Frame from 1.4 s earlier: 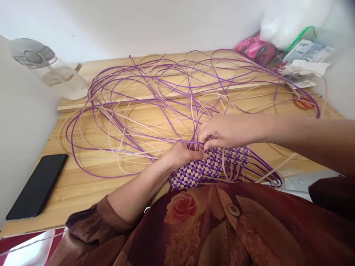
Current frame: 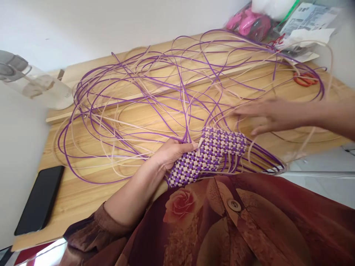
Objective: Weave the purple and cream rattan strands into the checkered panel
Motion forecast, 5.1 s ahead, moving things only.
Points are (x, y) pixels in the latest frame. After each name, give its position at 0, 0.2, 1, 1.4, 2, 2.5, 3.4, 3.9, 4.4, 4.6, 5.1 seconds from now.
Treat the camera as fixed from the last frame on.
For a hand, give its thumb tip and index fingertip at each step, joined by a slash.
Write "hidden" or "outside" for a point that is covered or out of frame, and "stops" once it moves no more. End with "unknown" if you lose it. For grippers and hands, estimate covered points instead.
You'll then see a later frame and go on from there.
cream rattan strand: (250, 148) (199, 144) (197, 158) (203, 161) (202, 161) (202, 161) (203, 142) (203, 132) (202, 123) (201, 133) (204, 135)
left hand: (201, 146)/(201, 147) (200, 147)/(200, 146) (200, 148)/(199, 145) (200, 146)/(198, 144) (202, 147)/(198, 151) (200, 149)/(196, 151) (204, 149)/(202, 145) (195, 138)/(197, 149) (193, 137)/(195, 148) (194, 136)/(196, 147) (204, 154)/(203, 149)
right hand: (253, 136)/(235, 117) (253, 121)/(244, 113) (205, 164)/(199, 161) (202, 172)/(206, 172) (204, 173)/(205, 171) (206, 170)/(209, 172) (207, 128)/(213, 127) unknown

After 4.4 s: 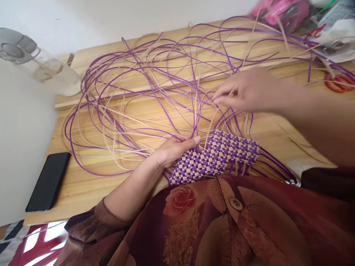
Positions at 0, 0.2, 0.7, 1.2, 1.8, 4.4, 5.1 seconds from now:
purple and cream checkered woven panel: (212, 157) (212, 160) (214, 164) (211, 168) (214, 166) (211, 165) (211, 164)
cream rattan strand: (211, 124) (209, 135) (212, 139) (213, 151) (207, 150) hidden (211, 145)
left hand: (200, 139)/(200, 150) (201, 139)/(201, 149) (210, 159)/(209, 153) (211, 160)/(210, 149) (213, 158)/(212, 148) (212, 157)/(208, 155) (213, 159)/(210, 154)
right hand: (215, 97)/(215, 97) (210, 139)/(205, 142) (221, 130)/(216, 133) (219, 159)/(209, 154) (211, 145)/(204, 136) unknown

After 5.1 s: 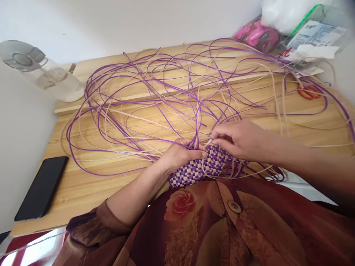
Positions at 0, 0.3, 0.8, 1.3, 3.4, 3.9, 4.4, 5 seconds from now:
cream rattan strand: (207, 144) (207, 145) (207, 147) (208, 145) (219, 148) (218, 148) (210, 142) (205, 144)
left hand: (210, 156)/(207, 152) (209, 154)/(207, 153) (211, 148)/(208, 151) (211, 148)/(207, 150) (211, 149)/(203, 151) stops
right hand: (215, 140)/(214, 143) (217, 149)/(218, 154) (212, 150)/(215, 156) (213, 153)/(220, 158) unknown

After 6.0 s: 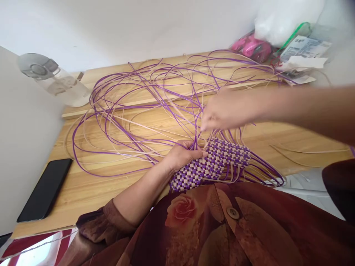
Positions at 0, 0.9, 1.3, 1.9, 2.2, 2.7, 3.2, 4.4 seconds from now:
cream rattan strand: (207, 139) (204, 146) (204, 154) (202, 155) (207, 165) (206, 167) (208, 169) (207, 145)
left hand: (211, 155)/(202, 155) (209, 149)/(206, 153) (208, 150)/(206, 151) (207, 151)/(203, 153) (205, 149)/(200, 152) (206, 149)/(200, 157) (208, 151)/(203, 156) (200, 164)/(200, 160)
right hand: (197, 128)/(202, 131) (197, 133)/(194, 138) (211, 163)/(206, 159) (203, 163)/(199, 159) (214, 183)/(215, 185) (212, 181)/(213, 182) (212, 182)/(214, 183) (207, 134)/(215, 138)

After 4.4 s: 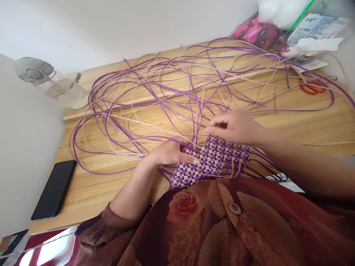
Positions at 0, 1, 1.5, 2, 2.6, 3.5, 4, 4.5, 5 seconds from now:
purple and cream checkered woven panel: (210, 160) (205, 155) (206, 153) (196, 149) (198, 151) (199, 156) (200, 156) (200, 157) (201, 158)
purple rattan strand: hidden hidden hidden hidden (207, 122) (209, 126) (201, 133) (200, 135) (204, 134)
left hand: (199, 161)/(199, 157) (198, 150)/(197, 146) (197, 148)/(196, 145) (189, 137)/(188, 139) (195, 138)/(196, 137) (196, 149)/(196, 149) (192, 151)/(195, 150) (193, 151)/(191, 152) (196, 153)/(199, 150)
right hand: (206, 131)/(214, 134) (354, 49)/outside (299, 110)/(299, 112) (211, 143)/(207, 137) (196, 143)/(191, 137) (201, 138)/(208, 138) (200, 138)/(191, 136) (200, 140)/(198, 140) (210, 141)/(209, 144)

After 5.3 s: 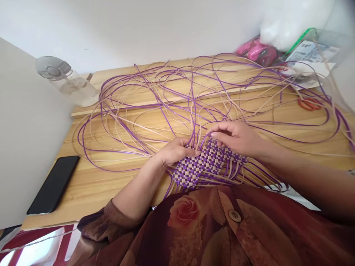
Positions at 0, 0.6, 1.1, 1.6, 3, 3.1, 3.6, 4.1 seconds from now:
purple rattan strand: (207, 135) (209, 138) (206, 145) (203, 150) (204, 147) (202, 148) (202, 149) (208, 145)
right hand: (211, 135)/(206, 136) (218, 147)/(208, 141) (208, 155)/(203, 144) (201, 156)/(194, 153) (213, 152)/(215, 158) (203, 142)/(203, 148) (204, 139)/(196, 140) (219, 155)/(219, 156)

